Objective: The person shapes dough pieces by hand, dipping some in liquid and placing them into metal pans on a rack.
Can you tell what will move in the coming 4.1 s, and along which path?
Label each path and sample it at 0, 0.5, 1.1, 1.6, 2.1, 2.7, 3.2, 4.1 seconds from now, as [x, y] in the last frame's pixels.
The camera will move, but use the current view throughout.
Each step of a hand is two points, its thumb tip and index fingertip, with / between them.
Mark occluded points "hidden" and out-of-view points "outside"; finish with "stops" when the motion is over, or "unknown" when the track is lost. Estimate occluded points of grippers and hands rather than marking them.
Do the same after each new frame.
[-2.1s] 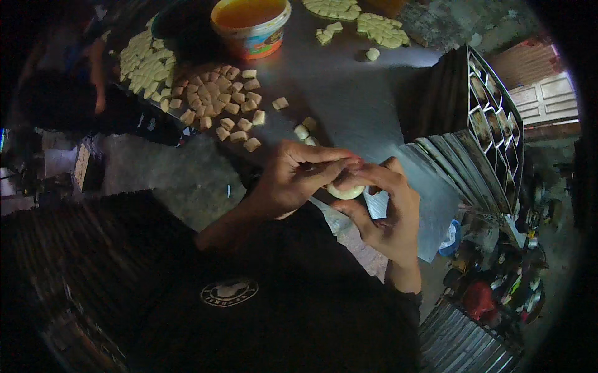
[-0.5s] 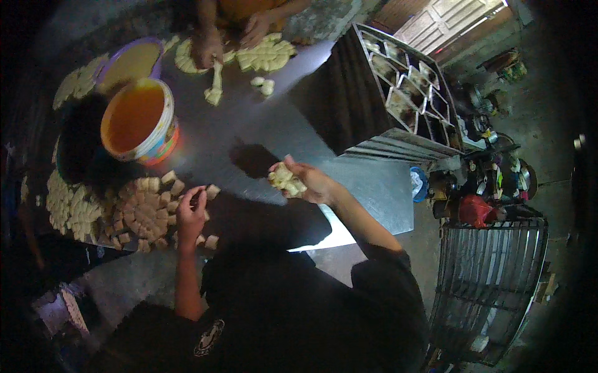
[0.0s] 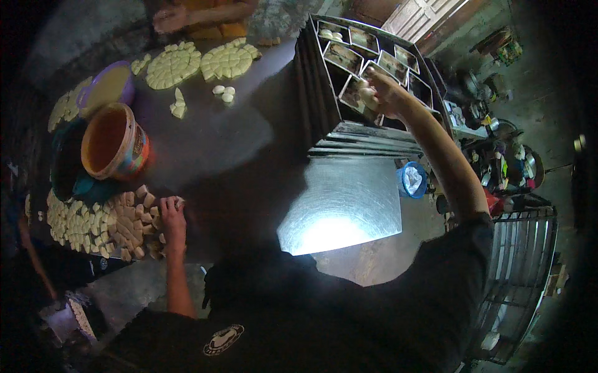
cluster of dough balls: [367, 95] [355, 102] hidden hidden hidden hidden hidden hidden
pale dough piece: [179, 202] [196, 200] [185, 206] [94, 244] [98, 128] [91, 208] [168, 194] [204, 248]
left hand: [181, 205]/[176, 199] [192, 204]/[192, 198] [167, 226]/[173, 206] [89, 260]/[81, 229] [99, 222]/[96, 213] [80, 222]/[90, 199] [168, 230]/[143, 198] [180, 239]/[187, 233]
right hand: [368, 68]/[361, 81] [367, 84]/[357, 78] [184, 211]/[179, 195] [90, 246]/[85, 206] [93, 132]/[93, 118] [80, 199]/[74, 182] [180, 221]/[159, 193] [202, 268]/[193, 265]

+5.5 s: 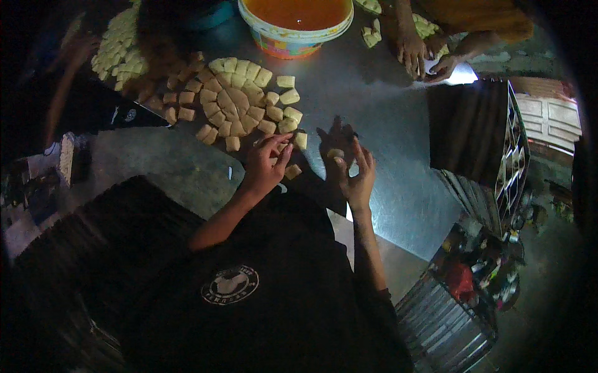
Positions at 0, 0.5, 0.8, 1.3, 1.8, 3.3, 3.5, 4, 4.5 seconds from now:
pale dough piece: [301, 140] [324, 104] [393, 167] [355, 134] [282, 83] [426, 159] [447, 188] [445, 236] [434, 227]
left hand: [292, 147]/[292, 135] [292, 148]/[285, 126] [344, 167]/[344, 150] [402, 240]/[419, 199] [287, 118]/[266, 71] [394, 138]/[412, 130] [437, 208]/[447, 167] [444, 214]/[445, 211] [428, 216]/[435, 200]
right hand: [342, 155]/[351, 139] [327, 105]/[327, 95] [388, 166]/[398, 154] [383, 179]/[402, 130] [306, 81]/[302, 42] [424, 192]/[444, 147] [437, 202]/[452, 192] [441, 252]/[450, 251] [442, 248]/[467, 222]

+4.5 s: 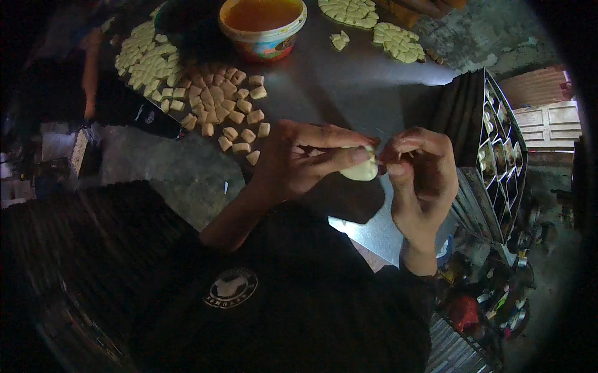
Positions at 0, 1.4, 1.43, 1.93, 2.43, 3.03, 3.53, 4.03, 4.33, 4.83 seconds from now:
pale dough piece: [359, 165] [297, 146] [297, 146] [297, 146] [297, 146] [297, 146] [297, 146] [297, 146] hidden hidden
pale dough piece: hidden hidden hidden [253, 110] [139, 88] [187, 23] [155, 30] [238, 58] [343, 135] [368, 203]
left hand: [355, 158]/[364, 143] [242, 140]/[245, 133] [242, 140]/[245, 132] [251, 123]/[246, 107] [154, 90]/[172, 67] [177, 77]/[188, 73] [147, 57]/[164, 47] [224, 63]/[245, 54] [335, 151]/[345, 121] [359, 165]/[370, 161]
right hand: [364, 179]/[391, 140] [269, 133]/[266, 128] [268, 132]/[266, 128] [266, 114]/[262, 103] [163, 78]/[166, 49] [189, 25]/[191, 23] [160, 16]/[162, 11] [262, 82]/[268, 53] [345, 151]/[356, 135] [367, 204]/[370, 198]

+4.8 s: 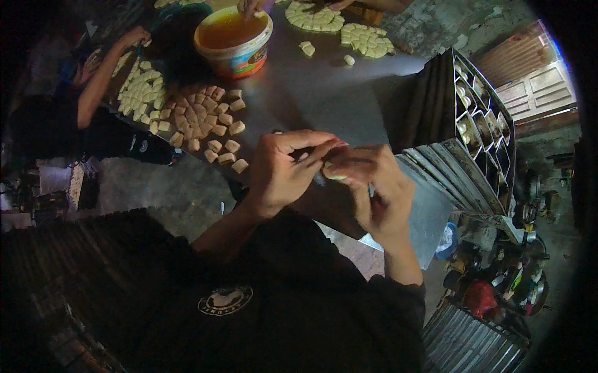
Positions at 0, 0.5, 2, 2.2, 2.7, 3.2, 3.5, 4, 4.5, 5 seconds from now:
pale dough piece: [335, 172] [251, 118] [277, 134] hidden hidden hidden hidden hidden hidden hidden
pale dough piece: hidden hidden hidden [241, 126] [222, 75] [180, 37] [235, 9] [235, 8] [176, 28] [285, 80]
left hand: [327, 144]/[337, 139] [266, 115]/[277, 107] [219, 145]/[226, 146] [225, 142]/[225, 137] [194, 82]/[220, 64] [171, 43]/[179, 36] [182, 76]/[192, 78] [167, 65]/[164, 48] [160, 49]/[181, 37] [275, 101]/[284, 63]
right hand: [338, 177]/[338, 169] [257, 145]/[260, 107] [242, 133]/[232, 123] [245, 126]/[239, 118] [231, 82]/[235, 71] [188, 28]/[192, 16] [232, 9]/[231, 7] outside/[231, 1] [178, 17]/[188, 5] [289, 105]/[295, 76]

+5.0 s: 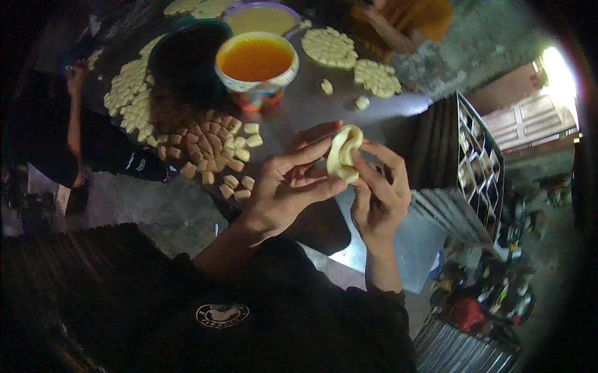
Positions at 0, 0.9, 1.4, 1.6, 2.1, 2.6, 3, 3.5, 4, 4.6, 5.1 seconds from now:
pale dough piece: [344, 153] [387, 250] [340, 190] [306, 204] hidden hidden hidden hidden hidden hidden hidden
cluster of dough balls: hidden hidden hidden hidden [301, 186] [303, 171] [456, 170] [474, 168] hidden hidden hidden
pale dough piece: hidden hidden hidden hidden hidden hidden hidden hidden hidden [238, 153] [174, 144]
left hand: [337, 176]/[344, 135] [393, 249]/[401, 234] [335, 185]/[344, 182] [306, 197]/[313, 190] [257, 151]/[262, 150] [241, 185]/[244, 177] [231, 191]/[238, 185] [239, 182]/[242, 178] [235, 190]/[236, 184] [231, 157]/[229, 147] [177, 151]/[190, 131]
right hand: [343, 175]/[355, 152] [399, 254]/[410, 244] [327, 205]/[350, 180] [306, 205]/[318, 190] [312, 190]/[317, 174] [306, 168]/[298, 167] [478, 160]/[456, 155] [485, 155]/[479, 157] [302, 192]/[300, 188] [243, 153]/[240, 147] [184, 138]/[196, 104]

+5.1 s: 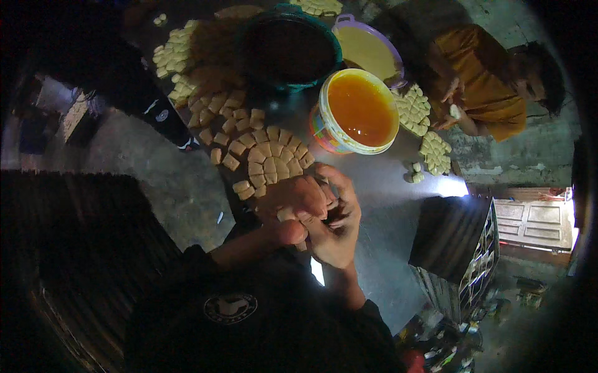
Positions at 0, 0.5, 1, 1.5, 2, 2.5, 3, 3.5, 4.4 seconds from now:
pale dough piece: [288, 214] [347, 102] [345, 103] [373, 231] [409, 297] [399, 323] [395, 300] [357, 239] [352, 243]
left hand: [299, 235]/[318, 215] [306, 163]/[296, 132] [289, 152]/[292, 137] [348, 210]/[367, 210] [400, 304]/[410, 287] [407, 304]/[409, 302] [395, 282]/[406, 275] [364, 226]/[366, 225] [342, 254]/[345, 245]
right hand: [299, 210]/[320, 168] [351, 98]/[355, 85] [353, 106]/[361, 91] [396, 232]/[397, 215] [403, 305]/[412, 302] [399, 327]/[408, 328] [393, 312]/[418, 296] [360, 235]/[374, 220] [349, 266]/[350, 255]

